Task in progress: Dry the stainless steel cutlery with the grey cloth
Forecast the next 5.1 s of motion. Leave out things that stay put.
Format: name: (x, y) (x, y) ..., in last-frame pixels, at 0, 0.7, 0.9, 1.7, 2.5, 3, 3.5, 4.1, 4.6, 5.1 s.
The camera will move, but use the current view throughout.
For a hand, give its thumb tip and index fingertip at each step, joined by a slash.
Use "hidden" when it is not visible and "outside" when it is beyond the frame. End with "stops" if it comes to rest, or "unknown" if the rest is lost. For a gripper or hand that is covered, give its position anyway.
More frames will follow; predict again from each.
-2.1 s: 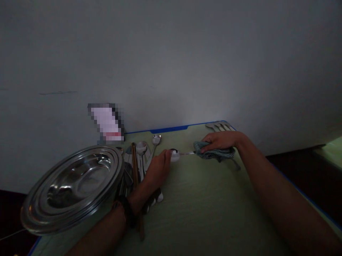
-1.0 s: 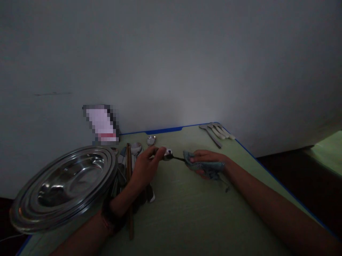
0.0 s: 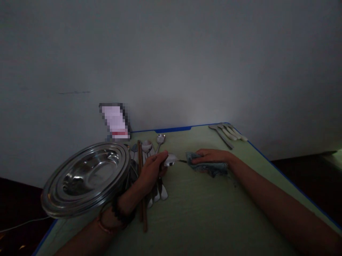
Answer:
grey cloth: (207, 166) (202, 165) (199, 168) (201, 166) (201, 167) (202, 166) (202, 167) (202, 168) stops
left hand: (167, 152)/(166, 166) (180, 161)/(179, 159) (179, 159)/(179, 162) (179, 162)/(180, 156) (179, 164)/(179, 157) (178, 164)/(180, 156) (179, 163)/(180, 157) (182, 166)/(181, 159) (181, 164)/(180, 160) (181, 164)/(180, 157)
right hand: (190, 163)/(195, 169) (187, 162)/(192, 168) (183, 163)/(189, 168) (186, 162)/(188, 167) (186, 163)/(187, 167) (187, 161)/(189, 167) (185, 159)/(192, 167) (186, 164)/(192, 168) (182, 166)/(190, 170) (182, 166)/(191, 170)

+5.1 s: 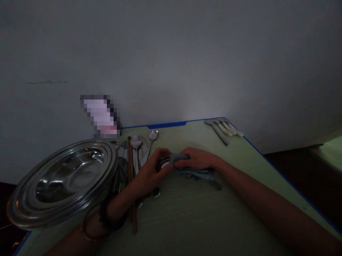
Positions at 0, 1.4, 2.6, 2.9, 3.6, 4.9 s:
stainless steel spoon: (166, 163) (172, 159) (173, 156) (171, 157) (170, 154) (170, 153)
grey cloth: (193, 171) (202, 161) stops
left hand: (173, 165)/(172, 157) (170, 165)/(172, 157) (166, 161)/(174, 155) (169, 161)/(173, 153) (166, 153)/(171, 161) (169, 161)/(169, 145)
right hand: (174, 167)/(184, 170) (184, 154)/(185, 164) (182, 157)/(183, 159) stops

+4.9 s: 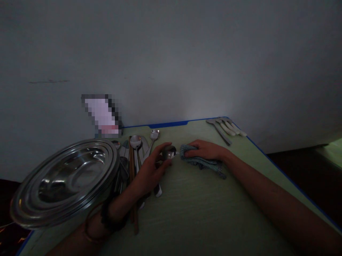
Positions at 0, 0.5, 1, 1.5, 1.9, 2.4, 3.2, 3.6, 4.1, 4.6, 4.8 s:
stainless steel spoon: (172, 152) (171, 152) (172, 154) (173, 153) (173, 154) (173, 155) (172, 155) (173, 155) (173, 158) (168, 159) (167, 162)
grey cloth: (201, 161) (201, 161) (202, 161) (202, 161) (203, 162) (202, 162) (202, 161) (202, 162) (197, 162) (194, 167) (192, 169)
left hand: (170, 161)/(170, 145) (172, 162)/(169, 146) (171, 159)/(170, 149) (171, 159)/(171, 148) (171, 159)/(170, 150) (172, 159)/(171, 152) (170, 159)/(171, 151) (169, 159)/(170, 148) (173, 167)/(176, 153) stops
right hand: (184, 156)/(186, 159) (184, 156)/(187, 160) (184, 156)/(187, 160) (184, 156)/(188, 160) (184, 157)/(187, 160) (185, 156)/(188, 160) (185, 157)/(189, 160) (184, 157)/(188, 160) (183, 158)/(187, 161) (177, 160)/(187, 166) (174, 162)/(185, 167)

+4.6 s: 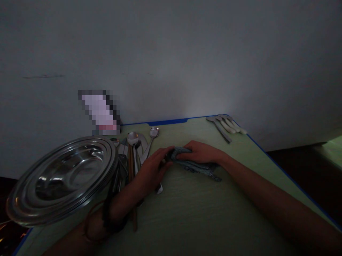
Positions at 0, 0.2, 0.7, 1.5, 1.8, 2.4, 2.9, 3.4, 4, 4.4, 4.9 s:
stainless steel spoon: (168, 156) (166, 159) (161, 150) (144, 118) (123, 106) (127, 121) (120, 128) (138, 126) (130, 136) (123, 129) (128, 125)
grey cloth: (193, 164) (191, 166) (192, 173) (207, 133) (200, 118) (202, 144) (202, 149) (200, 150) (176, 162) (176, 154) (175, 139)
left hand: (170, 163)/(174, 149) (170, 164)/(173, 151) (171, 162)/(169, 167) (109, 104)/(120, 115) (11, 71)/(80, 141) (95, 124)/(105, 133) (113, 143)/(105, 141) (139, 129)/(127, 141) (142, 139)/(137, 145) (134, 131)/(129, 137) (134, 131)/(130, 134)
right hand: (177, 158)/(186, 163) (173, 160)/(185, 165) (171, 170)/(181, 170) (178, 125)/(181, 133) (179, 109)/(184, 114) (165, 131)/(175, 139) (162, 139)/(168, 144) (162, 137)/(173, 142) (151, 152)/(156, 152) (147, 146)/(157, 143) (163, 136)/(160, 130)

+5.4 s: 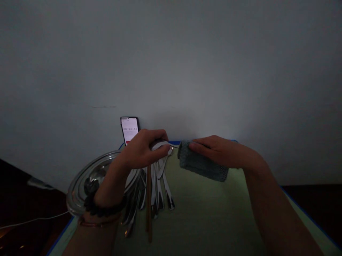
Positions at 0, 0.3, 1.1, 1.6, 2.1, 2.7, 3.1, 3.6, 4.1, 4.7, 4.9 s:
stainless steel spoon: (169, 144) (164, 146) (172, 151) (177, 143) (173, 154) (179, 145) (178, 145) (176, 145) (176, 147) stops
grey cloth: (202, 162) (196, 166) (207, 169) (223, 163) (204, 171) (219, 163) (205, 174) (220, 163) (203, 175) (201, 177) (214, 165)
left hand: (170, 147)/(165, 150) (171, 147)/(166, 151) (178, 159)/(179, 153) (169, 149)/(169, 139) (181, 156)/(176, 163) (167, 143)/(171, 149) (182, 145)/(173, 159) (163, 140)/(150, 154) (180, 150)/(172, 162) (181, 149)/(170, 166) (165, 142)/(156, 160)
right hand: (188, 146)/(190, 158) (182, 152)/(178, 156) (185, 156)/(181, 156) (203, 150)/(206, 158) (182, 157)/(184, 161) (197, 149)/(201, 158) (180, 155)/(179, 159) (198, 148)/(206, 157) (179, 157)/(180, 163) (178, 161)/(180, 166) (190, 153)/(197, 162)

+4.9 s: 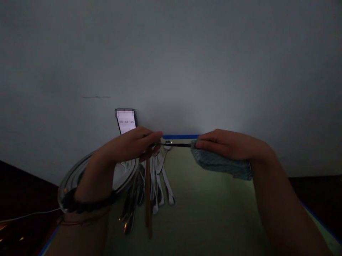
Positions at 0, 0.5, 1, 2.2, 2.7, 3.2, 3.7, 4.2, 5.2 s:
stainless steel spoon: (177, 144) (163, 124) (163, 111) (175, 115) (186, 126) (195, 136) (190, 136) (192, 135) (181, 137)
grey cloth: (220, 161) (202, 158) (202, 150) (197, 130) (189, 126) (203, 120) (199, 122) (198, 123) (206, 114)
left hand: (166, 136)/(156, 156) (176, 127)/(180, 130) (170, 111)/(176, 117) (179, 123)/(173, 142) (189, 137)/(182, 149) (199, 140)/(198, 154) (191, 140)/(190, 150) (194, 138)/(193, 150) (177, 146)/(172, 157)
right hand: (193, 149)/(200, 158) (184, 136)/(182, 149) (189, 128)/(192, 141) (206, 116)/(197, 111) (194, 116)/(186, 118) (207, 112)/(200, 110) (202, 114)/(199, 117) (202, 115)/(194, 120) (212, 109)/(196, 111)

